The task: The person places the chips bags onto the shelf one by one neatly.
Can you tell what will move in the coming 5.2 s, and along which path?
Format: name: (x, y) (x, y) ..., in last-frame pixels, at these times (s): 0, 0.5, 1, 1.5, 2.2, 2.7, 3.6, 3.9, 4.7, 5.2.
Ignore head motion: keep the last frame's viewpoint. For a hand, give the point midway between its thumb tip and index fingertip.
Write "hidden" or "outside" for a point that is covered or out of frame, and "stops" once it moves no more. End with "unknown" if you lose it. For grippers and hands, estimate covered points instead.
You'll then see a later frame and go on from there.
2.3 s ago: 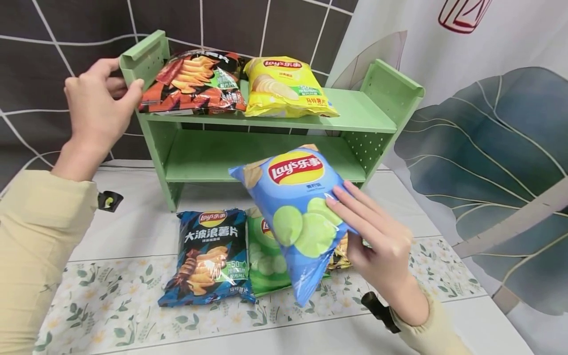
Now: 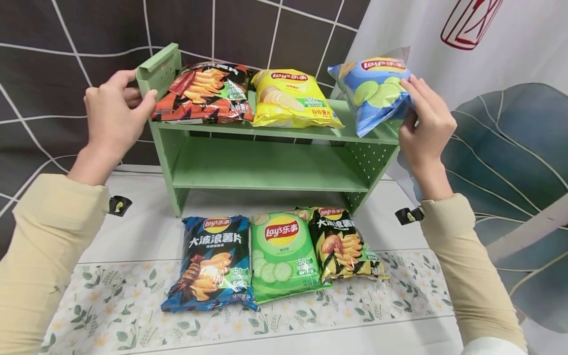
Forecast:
light blue lime chips bag: (375, 90) (366, 95) (359, 101) (361, 103) (361, 104) (362, 106) (367, 107) stops
right hand: (416, 87) (402, 92) (395, 101) (390, 108) (389, 115) (390, 114) (386, 146) (378, 173) (350, 243) (348, 261)

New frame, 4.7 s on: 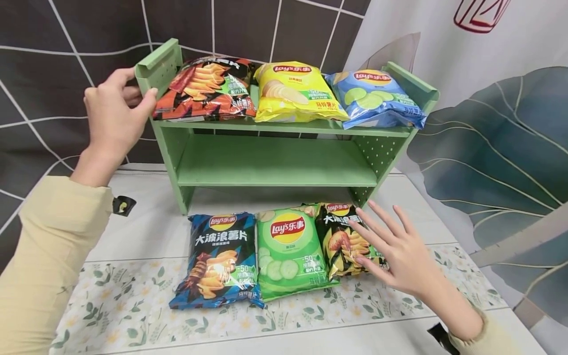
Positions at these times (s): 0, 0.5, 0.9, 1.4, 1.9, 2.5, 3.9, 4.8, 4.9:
black and yellow chips bag: (344, 240) (344, 240) (344, 240) (344, 239) (344, 238) (344, 237) (349, 236) (361, 235) (363, 234)
right hand: (358, 241) (356, 260) (353, 265) (350, 264) (352, 263) (355, 259) (370, 244) (390, 246) (391, 245)

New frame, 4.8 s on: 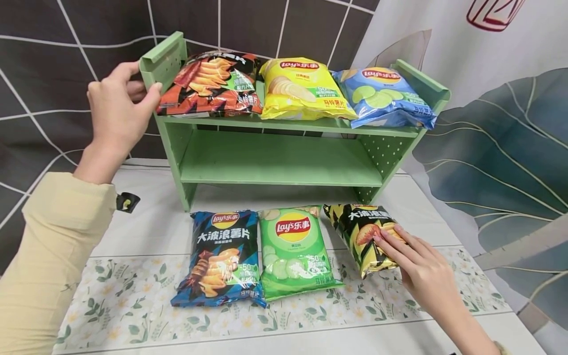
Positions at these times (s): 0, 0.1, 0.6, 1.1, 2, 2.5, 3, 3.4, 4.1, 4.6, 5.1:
black and yellow chips bag: (368, 238) (370, 236) (368, 226) (354, 209) (306, 186) (275, 169) (249, 165) (238, 161) (227, 159) (222, 158) (219, 157)
right hand: (396, 249) (397, 247) (399, 240) (385, 226) (333, 196) (298, 176) (267, 164) (251, 161) (230, 174) (222, 180) (217, 175)

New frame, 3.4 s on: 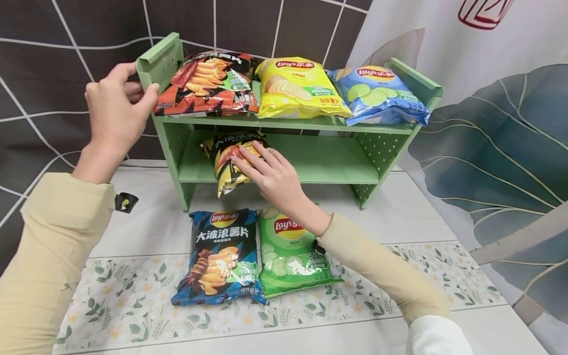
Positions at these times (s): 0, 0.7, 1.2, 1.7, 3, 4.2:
black and yellow chips bag: (235, 160) (224, 159) (219, 158) stops
right hand: (248, 159) (227, 173) (220, 179) (215, 175) unknown

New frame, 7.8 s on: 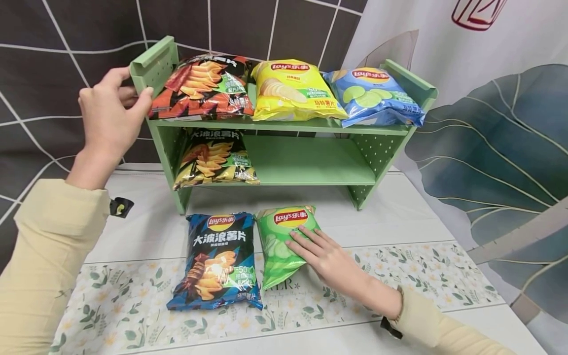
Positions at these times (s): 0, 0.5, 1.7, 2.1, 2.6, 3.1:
green cucumber chips bag: (287, 243) (291, 238) (307, 194) (300, 176) (289, 164) (282, 158)
right hand: (302, 251) (311, 246) (329, 203) (317, 184) (303, 169) (291, 163)

